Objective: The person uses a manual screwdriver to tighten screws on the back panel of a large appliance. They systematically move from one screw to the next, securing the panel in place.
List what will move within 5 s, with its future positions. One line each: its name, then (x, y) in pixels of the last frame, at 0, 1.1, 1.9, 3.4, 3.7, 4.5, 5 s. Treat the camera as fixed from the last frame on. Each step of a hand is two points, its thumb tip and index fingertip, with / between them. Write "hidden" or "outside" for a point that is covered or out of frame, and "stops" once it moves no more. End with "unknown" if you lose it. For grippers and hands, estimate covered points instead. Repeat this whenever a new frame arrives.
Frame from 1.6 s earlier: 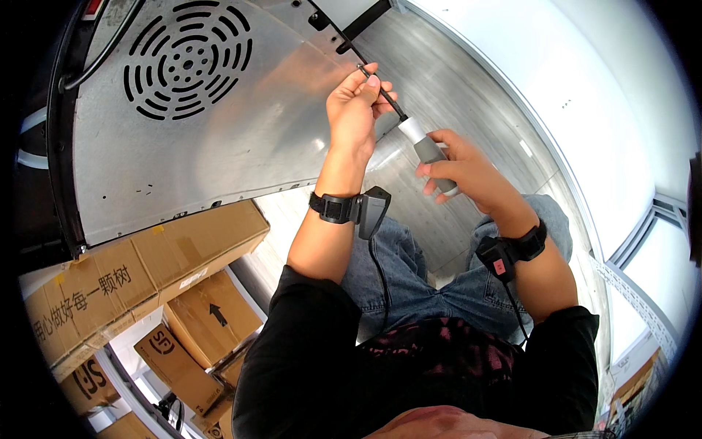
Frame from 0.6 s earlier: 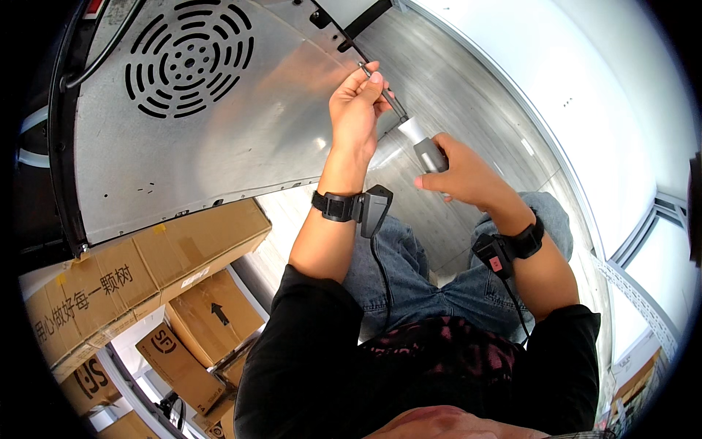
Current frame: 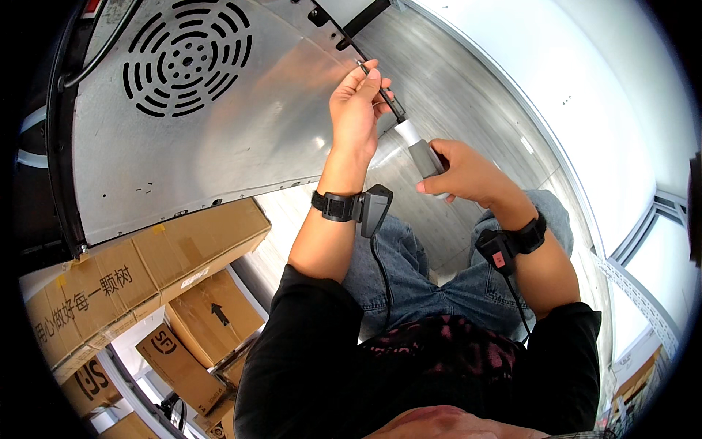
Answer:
grey-handled screwdriver: (412, 139) (413, 139) (412, 142) (577, 182) (577, 180) (581, 142) (567, 155)
small metal screw: (359, 61) (357, 63) (357, 64) (549, 102) (546, 104) hidden hidden
left hand: (370, 71)/(378, 64) (353, 69)/(375, 64) (355, 71)/(375, 63) (548, 104)/(547, 102) (545, 105)/(542, 102) (532, 94)/(533, 92) (506, 111)/(520, 107)
right hand: (422, 187)/(422, 166) (423, 175)/(418, 154) (434, 163)/(417, 155) (587, 183)/(577, 184) (586, 187)/(577, 185) (593, 145)/(581, 143) (589, 172)/(578, 168)

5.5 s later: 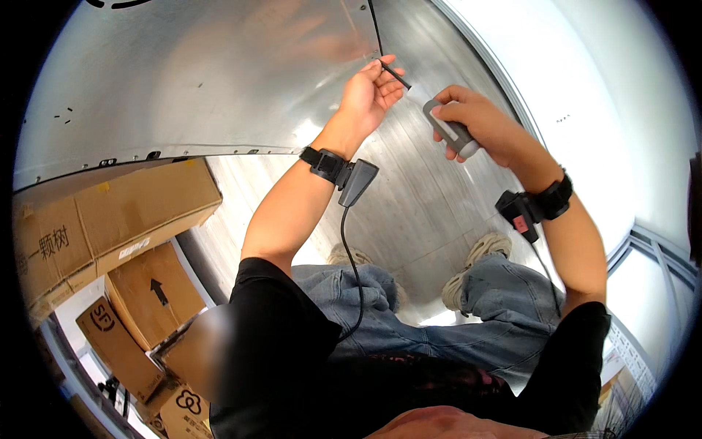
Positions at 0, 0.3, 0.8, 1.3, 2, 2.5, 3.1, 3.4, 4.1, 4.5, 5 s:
grey-handled screwdriver: (430, 108) (424, 125) (421, 124) (421, 123) (420, 121) (415, 125) (409, 126) (409, 125) (411, 127) (456, 145) (524, 195)
small metal screw: (376, 57) (376, 57) (386, 55) (385, 56) (389, 56) (388, 56) (383, 56) (383, 56) (378, 57) (439, 81) (540, 120)
left hand: (375, 63)/(393, 59) (384, 63)/(398, 61) (385, 65)/(395, 60) (384, 64)/(394, 59) (389, 63)/(397, 61) (391, 62)/(396, 61) (389, 62)/(392, 62) (387, 63)/(392, 62) (377, 62)/(389, 62) (436, 77)/(441, 77) (534, 118)/(534, 119)
right hand: (438, 108)/(435, 112) (438, 131)/(426, 126) (438, 132)/(424, 125) (440, 132)/(426, 124) (424, 136)/(426, 123) (422, 142)/(415, 131) (416, 142)/(412, 135) (414, 145)/(409, 134) (405, 155)/(414, 136) (451, 166)/(453, 154) (514, 208)/(517, 201)

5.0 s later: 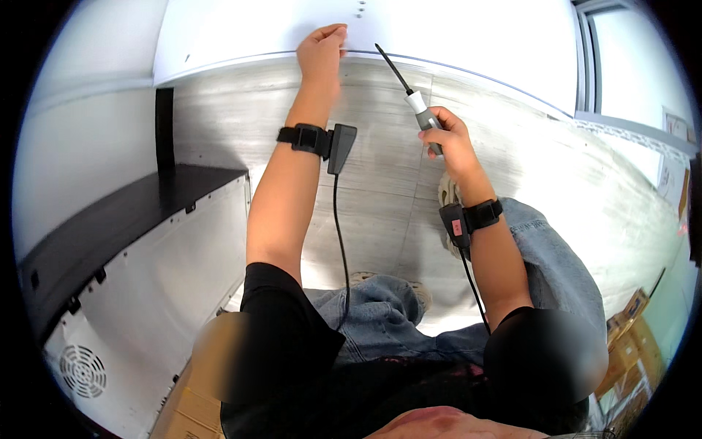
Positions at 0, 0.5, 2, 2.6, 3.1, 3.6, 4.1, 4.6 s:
grey-handled screwdriver: (419, 108) (431, 106) (284, 184) (288, 180) (289, 185) (291, 183) (290, 183) (290, 190)
small metal screw: (346, 27) (360, 17) hidden hidden hidden hidden hidden hidden
left hand: (342, 31)/(346, 30) (359, 24)/(356, 19) (235, 177)/(237, 166) (238, 172)/(241, 166) stops
right hand: (422, 134)/(420, 121) (430, 130)/(430, 119) (295, 190)/(290, 181) (300, 189)/(293, 175) (297, 189)/(296, 187) (303, 204)/(301, 181) (305, 200)/(302, 179) (300, 195)/(300, 191)

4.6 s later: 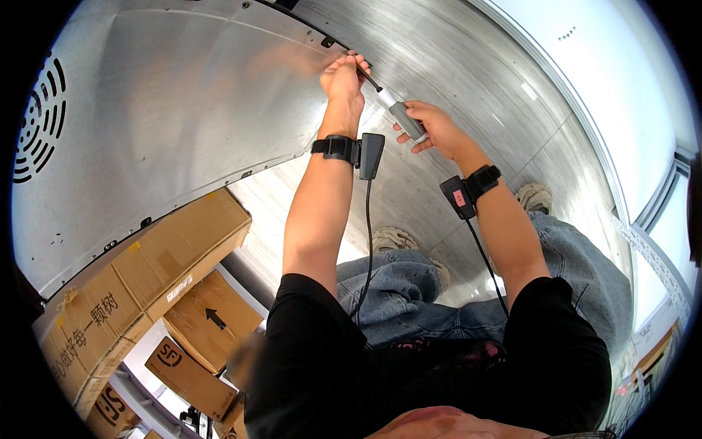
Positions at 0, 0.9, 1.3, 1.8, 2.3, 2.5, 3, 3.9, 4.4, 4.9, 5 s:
grey-handled screwdriver: (391, 103) (393, 103) (395, 101) (394, 102) (395, 102) (393, 103) (415, 102) (546, 127) (540, 118) (441, 104) (425, 105)
small metal screw: (346, 53) (348, 53) (348, 52) (347, 51) (347, 51) (345, 53) (368, 47) (552, 36) (549, 40) hidden hidden
left hand: (352, 55)/(356, 53) (347, 56)/(355, 52) (345, 56)/(355, 51) (342, 56)/(355, 52) (344, 56)/(355, 52) (344, 57)/(355, 52) (365, 50)/(374, 44) (546, 40)/(547, 36) (536, 41)/(537, 33) (403, 60)/(417, 59) (386, 66)/(398, 63)
right hand: (404, 113)/(398, 110) (399, 125)/(402, 110) (400, 123)/(403, 106) (398, 116)/(401, 106) (398, 119)/(407, 105) (397, 125)/(404, 108) (419, 121)/(422, 106) (548, 143)/(544, 131) (540, 135)/(536, 124) (451, 116)/(445, 112) (436, 116)/(432, 112)

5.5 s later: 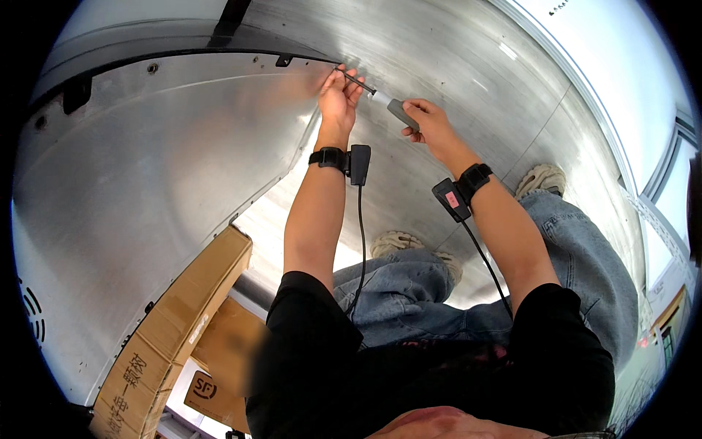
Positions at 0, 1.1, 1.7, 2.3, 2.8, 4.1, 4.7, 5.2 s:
grey-handled screwdriver: (387, 102) (385, 101) (384, 103) (383, 107) (381, 109) (415, 107) (530, 102) (526, 104)
small metal screw: (335, 68) (336, 66) (336, 67) (335, 68) (335, 67) (372, 57) outside (523, 1)
left hand: (338, 72)/(345, 67) (342, 68)/(343, 67) (343, 68)/(345, 68) (342, 66)/(344, 68) (340, 67)/(343, 67) (371, 54)/(377, 51) outside (527, 4)/outside
right hand: (406, 103)/(402, 107) (393, 118)/(396, 107) (392, 126)/(397, 112) (391, 128)/(391, 111) (389, 128)/(388, 119) (421, 131)/(421, 111) (528, 124)/(529, 107) (524, 127)/(526, 109)

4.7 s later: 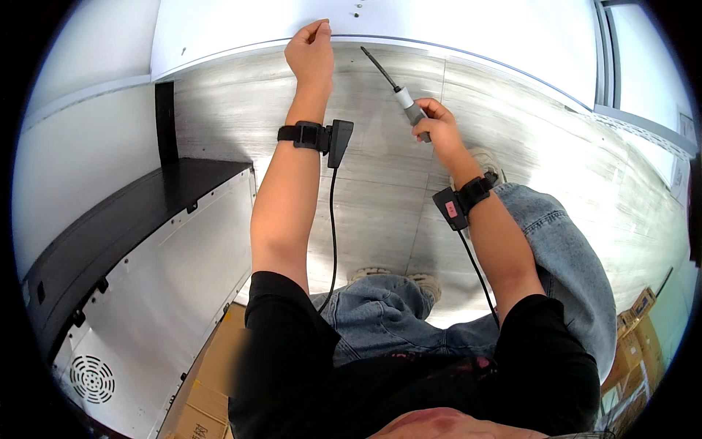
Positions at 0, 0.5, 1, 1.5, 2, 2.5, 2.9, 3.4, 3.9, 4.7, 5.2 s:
grey-handled screwdriver: (407, 103) (405, 107) (328, 142) (275, 271) (202, 400) (191, 419) (193, 413) (192, 412) (196, 414) (199, 413) (204, 409)
small metal screw: (327, 21) (349, 13) hidden hidden hidden hidden hidden hidden hidden hidden hidden
left hand: (326, 25)/(328, 23) (348, 17)/(345, 9) (261, 108)/(271, 98) (218, 270)/(223, 256) (160, 393)/(152, 379) (148, 394)/(138, 385) (149, 388)/(139, 376) (150, 387)/(142, 374) stops
right hand: (415, 126)/(410, 108) (414, 130)/(409, 112) (346, 160)/(337, 144) (300, 273)/(286, 265) (231, 422)/(202, 396) outside/(194, 427) outside/(196, 423) outside/(195, 422) outside/(190, 419) outside/(197, 413) outside/(205, 407)

